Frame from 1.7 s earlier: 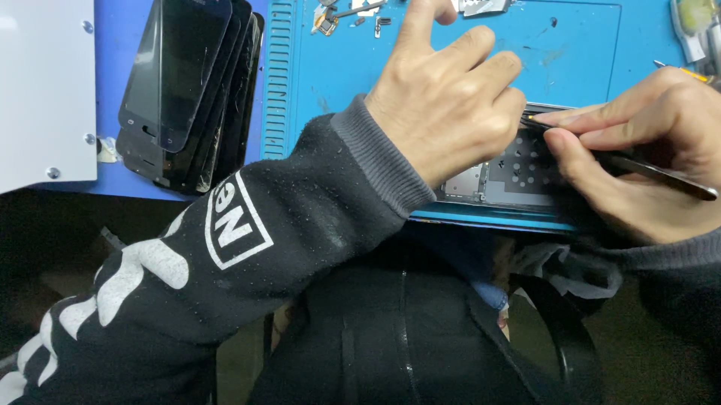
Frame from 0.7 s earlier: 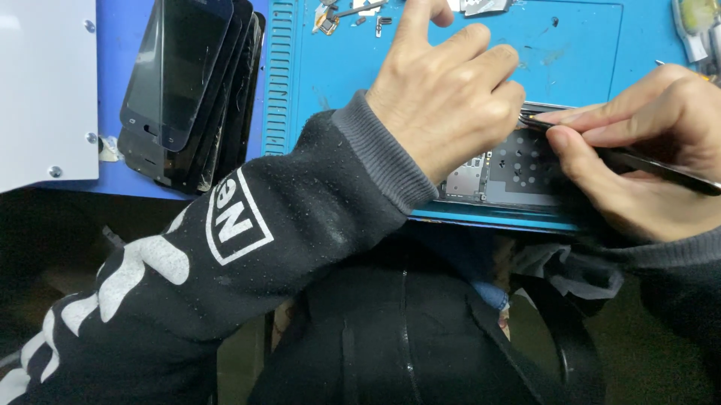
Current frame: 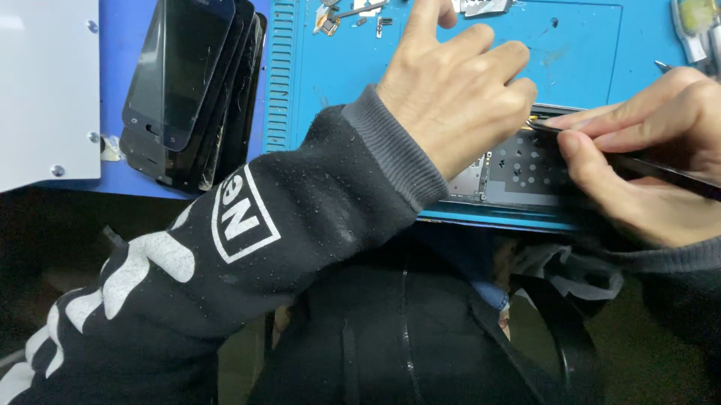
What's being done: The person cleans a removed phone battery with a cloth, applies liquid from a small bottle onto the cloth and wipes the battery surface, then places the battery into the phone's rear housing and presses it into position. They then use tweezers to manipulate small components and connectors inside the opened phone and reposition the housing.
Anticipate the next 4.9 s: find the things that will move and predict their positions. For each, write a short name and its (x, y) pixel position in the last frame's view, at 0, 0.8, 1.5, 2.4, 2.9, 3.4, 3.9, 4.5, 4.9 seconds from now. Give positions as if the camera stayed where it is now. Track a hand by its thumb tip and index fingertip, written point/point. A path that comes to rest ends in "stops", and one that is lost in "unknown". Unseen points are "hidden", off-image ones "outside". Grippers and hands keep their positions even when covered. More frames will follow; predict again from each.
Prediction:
black curved tweezers: (626, 163) (618, 166) (679, 140) (639, 151) (637, 144) (637, 146) (639, 166) (634, 166) (631, 152)
left hand: (501, 94)/(489, 103) (489, 91)/(482, 98) (496, 97)/(510, 92) (474, 100)/(506, 95) (473, 101)/(505, 96) (472, 101)/(504, 97) (471, 100)/(504, 97) (471, 106)/(506, 99) (470, 93)/(519, 64)
right hand: (568, 128)/(580, 152) (561, 140)/(607, 142) (631, 132)/(646, 137) (591, 138)/(607, 146) (586, 136)/(599, 153) (593, 138)/(610, 154) (578, 145)/(588, 158) (577, 151)/(582, 159) (572, 139)/(588, 156)

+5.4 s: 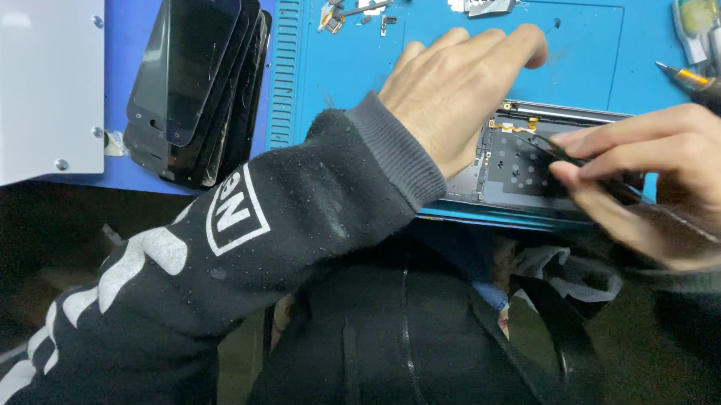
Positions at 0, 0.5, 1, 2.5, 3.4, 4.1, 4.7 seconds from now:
black curved tweezers: (625, 191) (582, 191) (577, 195) (635, 193) (615, 197) (618, 198) (632, 192)
dark phone rear housing: (530, 161) (531, 160) (530, 159) (533, 164) (534, 165) (530, 175) (528, 168)
small flex cable with side button: (516, 128) (517, 128) (515, 127) hidden (533, 129) hidden hidden
left hand: (480, 91)/(531, 58) (476, 92)/(524, 64) (477, 92)/(520, 71) (509, 119)/(492, 118) (504, 103)/(489, 112) (529, 120)/(503, 124) (499, 116)/(483, 127)
right hand: (554, 158)/(586, 165) (531, 169)/(547, 164) (533, 170)/(543, 164) (572, 172)/(595, 173) (563, 179)/(582, 172) (565, 174)/(591, 168) (576, 164)/(605, 153)

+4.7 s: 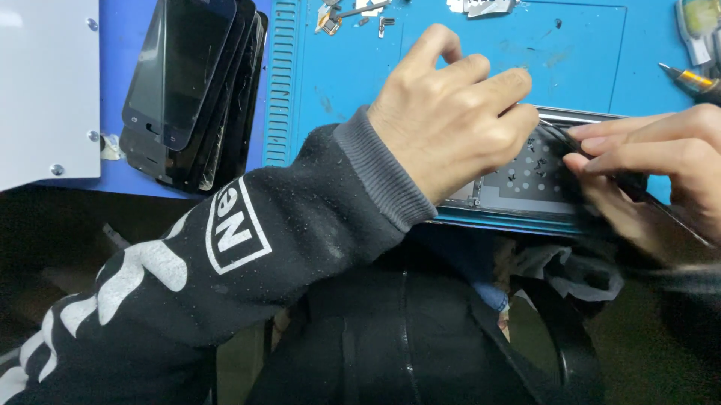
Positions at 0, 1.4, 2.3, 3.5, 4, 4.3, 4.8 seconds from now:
black curved tweezers: (633, 189) (636, 73) (637, 45) (629, 46) (676, 58) (589, 128) (571, 138)
dark phone rear housing: (527, 166) (535, 160) (528, 160) (529, 154) (539, 156) (535, 162) (525, 164)
left hand: (497, 113)/(481, 125) (490, 118)/(489, 129) (490, 123)/(475, 137) (488, 120)/(484, 134) (483, 107)/(490, 121) (483, 116)/(507, 105) (481, 114)/(527, 91)
right hand: (576, 160)/(605, 150) (617, 81)/(634, 64) (657, 34)/(635, 21) (584, 68)/(599, 50) (682, 41)/(656, 40) (554, 148)/(560, 110) (542, 144)/(542, 114)

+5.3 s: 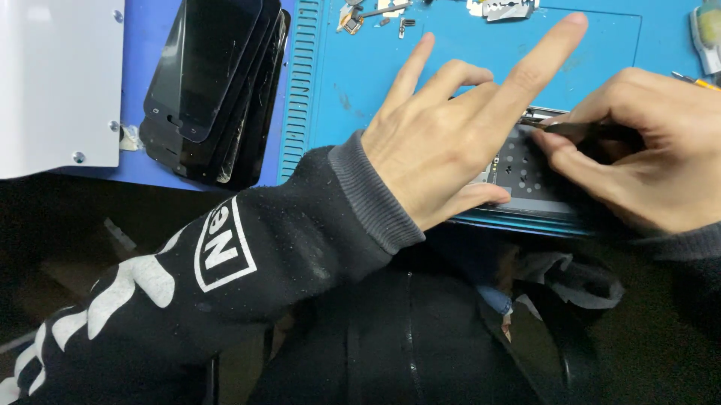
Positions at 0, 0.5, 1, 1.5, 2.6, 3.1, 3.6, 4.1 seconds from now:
black curved tweezers: (586, 132) (577, 147) (574, 155) (614, 134) (621, 197) (608, 192) stops
small flex cable with side button: hidden hidden hidden hidden (569, 166) (562, 164) (551, 164) (556, 162)
left hand: (500, 197)/(571, 29) (494, 197)/(553, 28) (504, 195)/(545, 11) (502, 192)/(548, 36) (488, 104)/(468, 118) (483, 126)/(467, 132) (505, 101)/(477, 113) (478, 112)/(463, 88)
right hand: (546, 140)/(563, 131) (541, 155)/(548, 133) (533, 162)/(545, 132) (580, 147)/(586, 127) (584, 184)/(594, 163) (576, 175)/(592, 159) (564, 178)/(578, 161) (576, 174)/(591, 158)

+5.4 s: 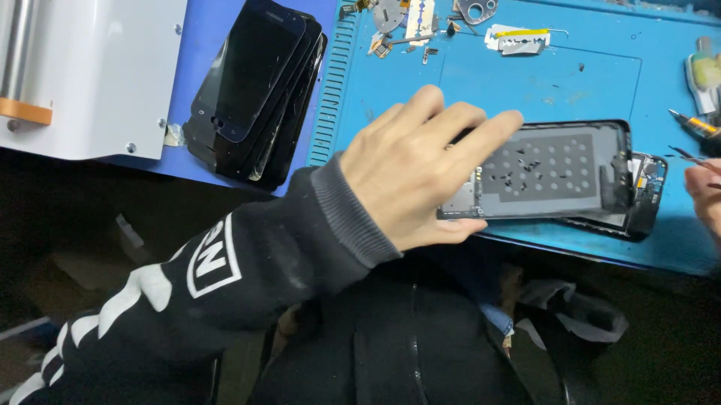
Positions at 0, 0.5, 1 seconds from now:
dark phone rear housing: (513, 171) (396, 125) (385, 136)
left hand: (471, 222)/(511, 114) (382, 195)/(332, 66) (388, 193)/(322, 94)

